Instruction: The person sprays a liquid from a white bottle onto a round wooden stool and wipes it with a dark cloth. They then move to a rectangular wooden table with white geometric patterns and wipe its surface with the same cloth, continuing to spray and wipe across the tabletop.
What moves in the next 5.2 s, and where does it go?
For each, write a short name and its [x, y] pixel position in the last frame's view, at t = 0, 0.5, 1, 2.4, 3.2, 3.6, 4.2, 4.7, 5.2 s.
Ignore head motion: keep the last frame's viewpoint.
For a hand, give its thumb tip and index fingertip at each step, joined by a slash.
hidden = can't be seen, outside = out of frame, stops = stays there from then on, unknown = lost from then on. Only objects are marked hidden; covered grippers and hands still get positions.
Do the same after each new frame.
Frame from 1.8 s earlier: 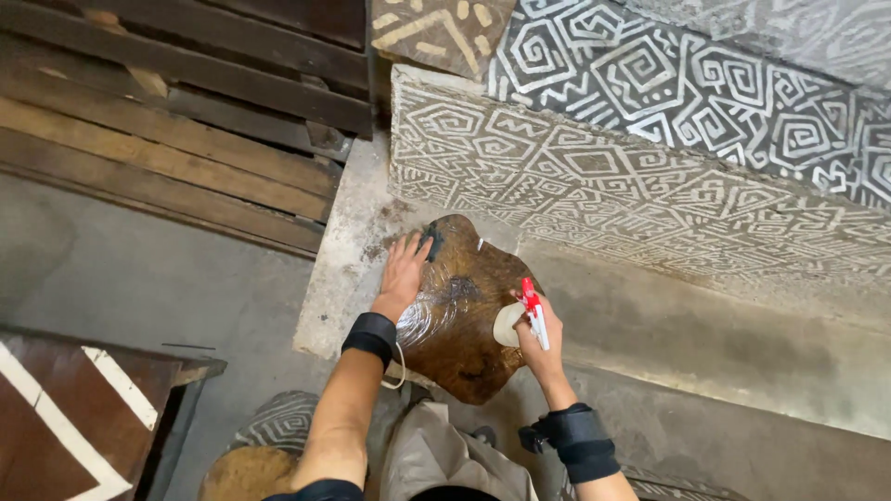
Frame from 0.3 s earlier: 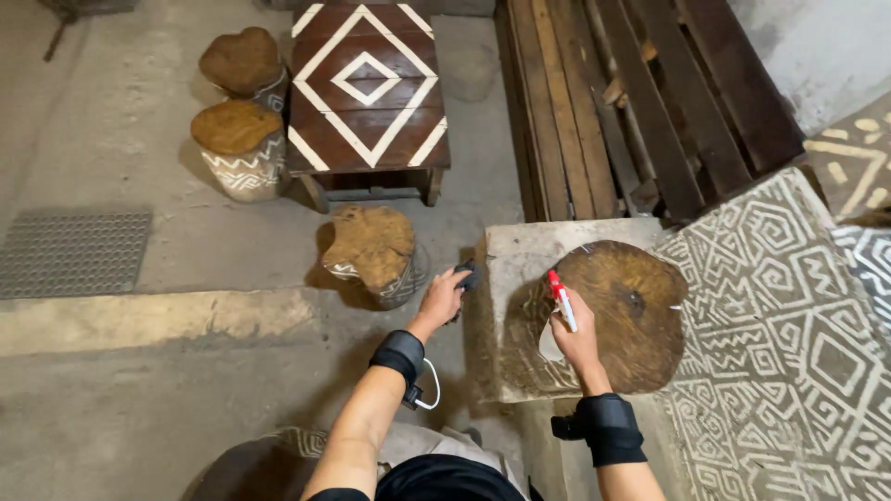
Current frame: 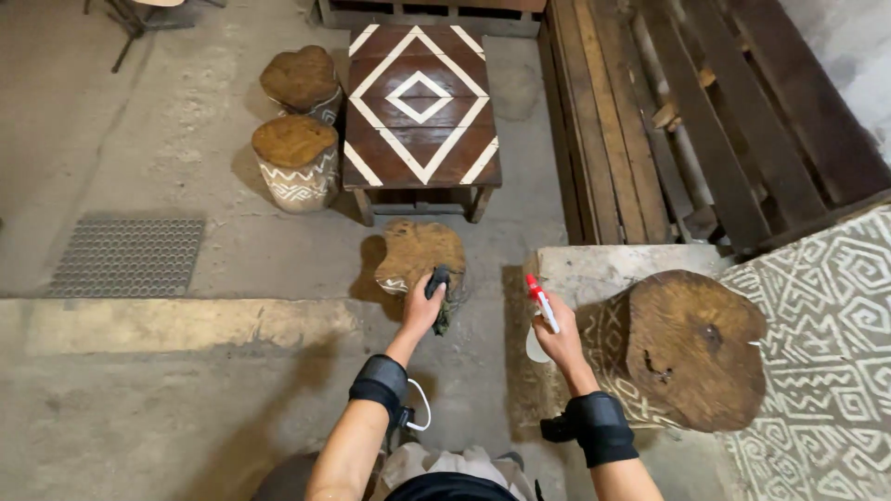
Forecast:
white spray bottle with red nozzle: [540, 324] [452, 280] [467, 223] outside outside outside outside outside outside
dark green and black cloth: [439, 292] [406, 266] [459, 207] outside outside outside outside outside outside
left hand: [445, 288]/[437, 272] [408, 263]/[406, 248] [443, 189]/[464, 185] [556, 12]/outside outside outside outside outside outside
right hand: [543, 318]/[535, 293] [443, 265]/[446, 249] [451, 218]/[474, 194] outside outside outside outside outside outside

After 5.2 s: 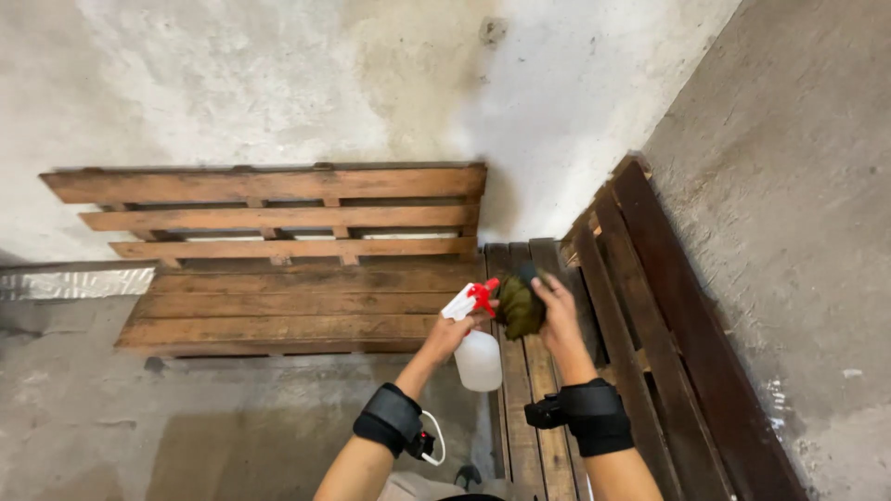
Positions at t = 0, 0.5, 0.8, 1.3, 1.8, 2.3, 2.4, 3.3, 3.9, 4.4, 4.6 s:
white spray bottle with red nozzle: [475, 337] [442, 254] [424, 271] [374, 352] [199, 407] [126, 431] [127, 434] outside outside outside outside
dark green and black cloth: [519, 303] [493, 241] [474, 271] [390, 385] [187, 473] outside outside outside outside outside outside
left hand: [474, 323]/[480, 287] [444, 244]/[462, 223] [437, 265]/[458, 262] [378, 357]/[403, 364] [198, 416]/[219, 423] [133, 434]/[143, 453] [131, 438]/[139, 456] outside outside outside outside
right hand: [537, 283]/[532, 273] [517, 240]/[509, 228] [478, 282]/[498, 268] [392, 401]/[415, 391] outside/[212, 489] outside outside outside outside outside outside

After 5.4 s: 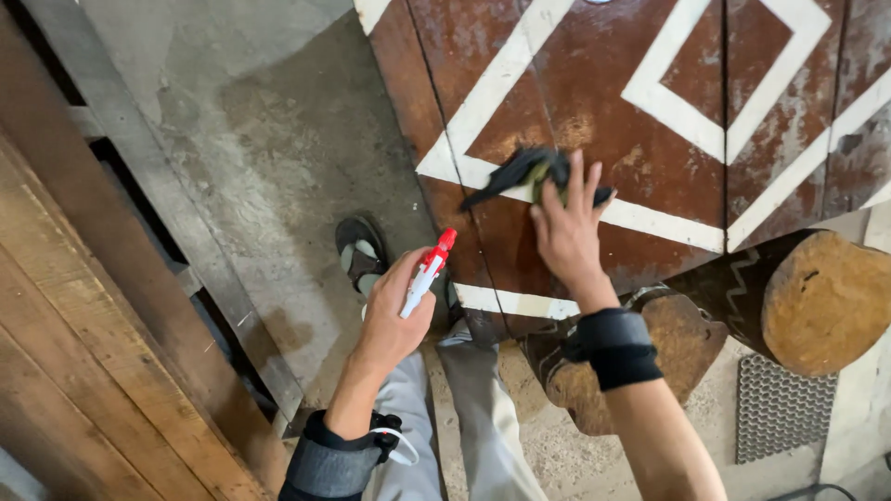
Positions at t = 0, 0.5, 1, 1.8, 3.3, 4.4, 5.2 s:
white spray bottle with red nozzle: [418, 288] [393, 248] [430, 250] [456, 348] [440, 367] [337, 172] [265, 41]
dark green and black cloth: [540, 177] [441, 156] [543, 249] [590, 225] [511, 296] [518, 119] outside
left hand: [420, 288]/[428, 252] [397, 248]/[407, 206] [444, 254]/[465, 223] [468, 354]/[485, 327] [441, 371]/[462, 344] [344, 169]/[358, 142] [274, 46]/[284, 9]
right hand: [534, 212]/[540, 188] [431, 208]/[437, 170] [532, 288]/[540, 267] [558, 257]/[583, 235] [517, 338]/[523, 318] [499, 145]/[523, 109] [472, 35]/outside

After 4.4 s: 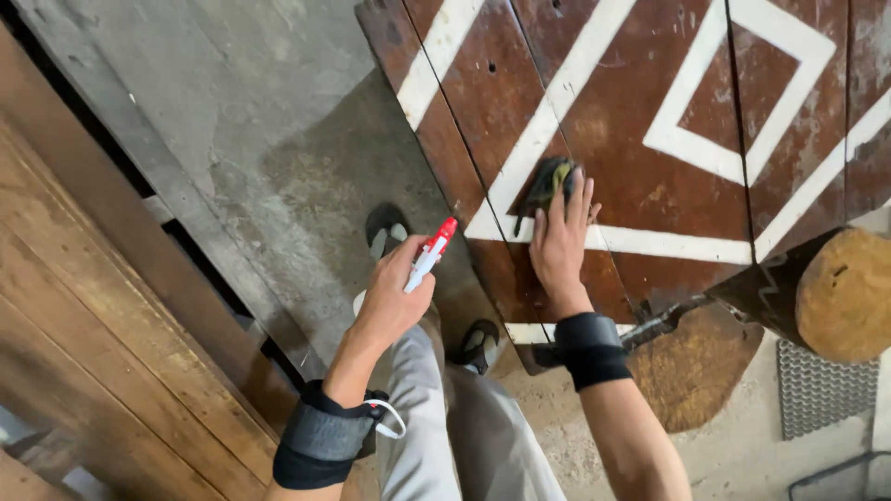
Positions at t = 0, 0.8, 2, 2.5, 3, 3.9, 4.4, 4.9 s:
white spray bottle with red nozzle: [415, 271] [353, 183] [321, 128] [463, 199] [561, 275] [729, 310] [742, 323] [717, 332]
dark green and black cloth: [554, 188] [527, 89] [376, 26] [648, 142] [558, 198] [661, 275] [780, 249] [783, 295]
left hand: [420, 268]/[429, 243] [360, 185]/[365, 154] [327, 128]/[329, 89] [471, 205]/[473, 161] [570, 278]/[568, 239] [736, 315]/[743, 290] [746, 331]/[759, 306] [720, 342]/[737, 317]
right hand: [539, 212]/[558, 179] [508, 125]/[521, 88] [393, 85]/[370, 31] [625, 177]/[633, 146] [571, 235]/[556, 210] [664, 316]/[659, 290] [750, 273]/[777, 252] [753, 307]/[806, 285]

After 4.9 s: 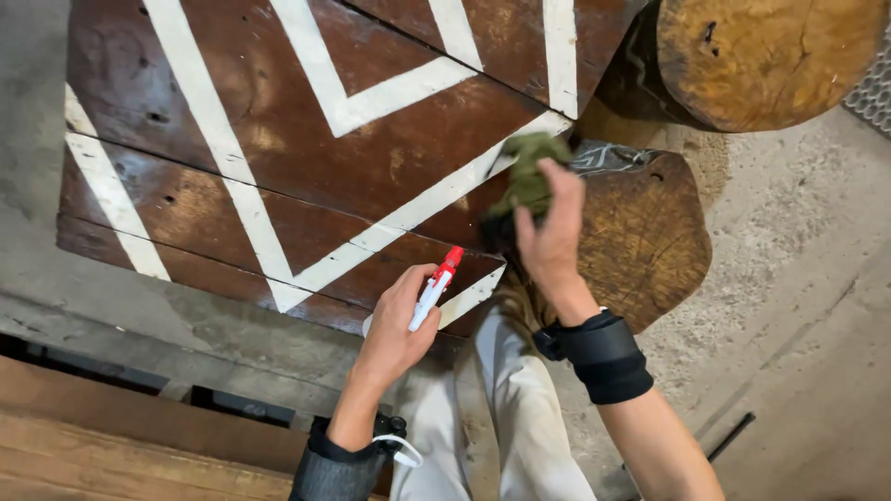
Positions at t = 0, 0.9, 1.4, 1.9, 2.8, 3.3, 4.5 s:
white spray bottle with red nozzle: [419, 302] [393, 263] [360, 212] [279, 195] [156, 144] [77, 131] outside
dark green and black cloth: [526, 184] [485, 172] [511, 129] [404, 206] [283, 151] outside [32, 31]
left hand: [435, 306]/[438, 270] [401, 263]/[406, 234] [364, 221]/[379, 192] [280, 208]/[300, 175] [161, 154]/[175, 120] [79, 138]/[101, 103] outside
right hand: [516, 211]/[528, 164] [464, 212]/[476, 165] [477, 157]/[518, 114] [409, 237]/[407, 204] [294, 194]/[275, 145] [247, 44]/outside [77, 93]/[10, 21]

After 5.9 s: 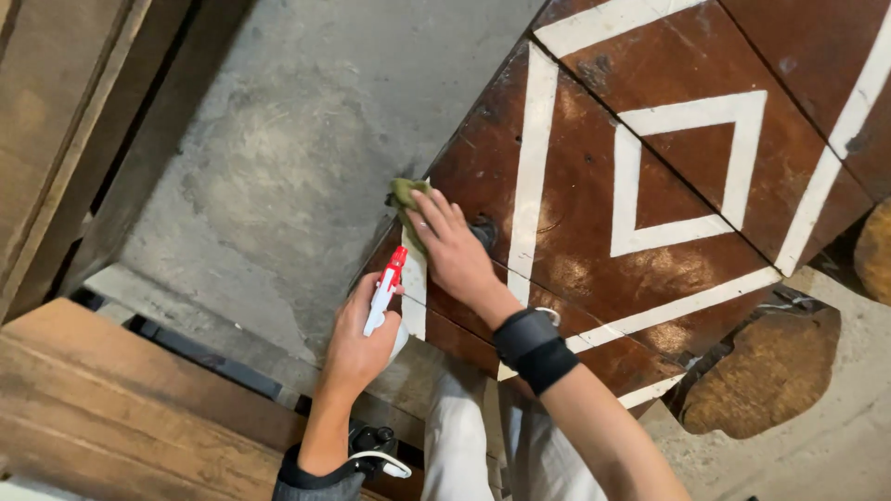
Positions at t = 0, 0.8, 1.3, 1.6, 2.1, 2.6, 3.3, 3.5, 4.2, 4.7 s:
white spray bottle with red nozzle: [386, 302] [464, 347] [594, 358] [669, 361] [767, 344] [844, 300] [803, 261] [775, 244] [719, 184] [659, 165]
dark green and black cloth: [416, 207] [522, 264] [707, 310] [712, 305] [730, 297] outside [801, 227] [856, 169] [823, 165] [665, 111]
left hand: [387, 310]/[390, 278] [467, 358]/[470, 326] [597, 368]/[601, 339] [674, 368]/[686, 337] [774, 352]/[791, 321] [854, 301]/[856, 286] [805, 271]/[811, 245] [780, 252]/[786, 224] [721, 193]/[724, 169] [663, 173]/[666, 141]
right hand: [435, 245]/[410, 209] [537, 300]/[519, 267] [696, 345]/[710, 311] [700, 340]/[718, 307] [724, 340]/[738, 304] outside [800, 267]/[811, 236] [826, 196]/[874, 163] [794, 203]/[826, 158] [658, 147]/[670, 98]

